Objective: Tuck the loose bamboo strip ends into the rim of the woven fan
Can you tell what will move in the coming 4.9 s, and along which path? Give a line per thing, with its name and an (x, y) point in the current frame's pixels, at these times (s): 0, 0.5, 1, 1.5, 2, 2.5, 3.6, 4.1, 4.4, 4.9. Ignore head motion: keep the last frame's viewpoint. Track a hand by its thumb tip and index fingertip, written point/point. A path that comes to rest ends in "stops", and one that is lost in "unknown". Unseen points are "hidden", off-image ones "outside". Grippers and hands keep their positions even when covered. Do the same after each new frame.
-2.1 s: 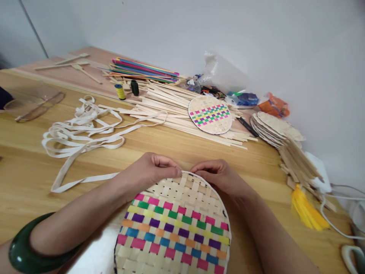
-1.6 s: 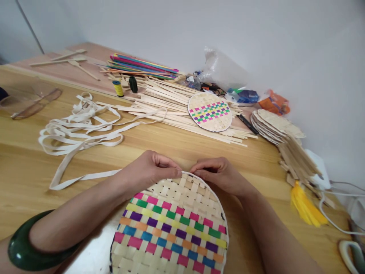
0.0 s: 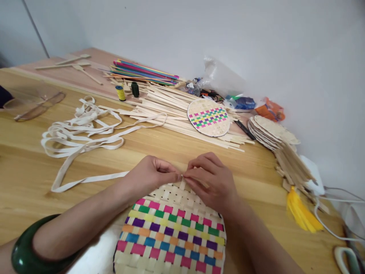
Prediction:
round woven bamboo fan with colored stripes: (171, 232) (173, 225) (173, 225) (173, 226) (173, 226) (173, 226) (173, 228) (171, 235) (171, 230) (173, 234)
left hand: (185, 178)/(182, 182) (182, 175)/(180, 179) (182, 173)/(178, 178) (182, 170)/(178, 176) (182, 171)/(179, 176) (181, 171)/(179, 176) (182, 171)/(180, 176) (182, 177)/(182, 184) (182, 173)/(179, 180) (185, 175)/(182, 183)
right hand: (188, 177)/(183, 177) (213, 181)/(209, 182) (198, 170)/(192, 168) (195, 172)/(189, 174) (194, 172)/(190, 177) (198, 173)/(190, 175) (197, 174)/(192, 179) (192, 177)/(191, 186) (195, 171)/(193, 174) (191, 172)/(192, 178)

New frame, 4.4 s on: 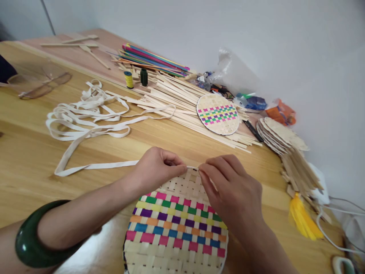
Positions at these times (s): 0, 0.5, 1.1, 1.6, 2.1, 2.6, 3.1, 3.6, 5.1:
round woven bamboo fan with colored stripes: (176, 225) (178, 229) (183, 239) (189, 239) (196, 232) (186, 236) (181, 236) hidden (194, 180)
long white fabric ribbon: (86, 122) (86, 122) (86, 122) (86, 122) (86, 122) (86, 122) (86, 122) (86, 122) (78, 131)
left hand: (189, 169)/(185, 176) (192, 171)/(189, 179) (203, 184)/(198, 190) (203, 184)/(201, 185) (201, 172)/(198, 176) (200, 178)/(197, 182) (200, 178)/(198, 182) unknown
right hand: (204, 168)/(201, 170) (199, 169)/(200, 175) (203, 176)/(202, 178) (209, 157)/(211, 164) (200, 159)/(201, 166) (196, 163)/(195, 166) (196, 162)/(198, 164) (228, 147)/(219, 148) (215, 154)/(210, 155)

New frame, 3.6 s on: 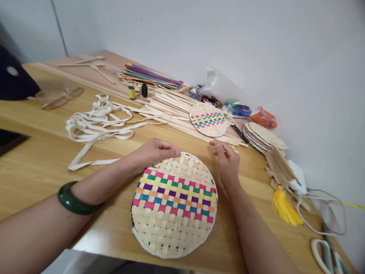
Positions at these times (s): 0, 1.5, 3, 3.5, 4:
round woven bamboo fan with colored stripes: hidden (188, 175) (221, 146) (227, 145) (208, 153)
long white fabric ribbon: (98, 127) (92, 134) (85, 142) (77, 135) (86, 153)
right hand: (214, 144)/(208, 146) (205, 152)/(201, 153) (239, 148)/(234, 141) (242, 147)/(235, 141) (234, 145)/(228, 142)

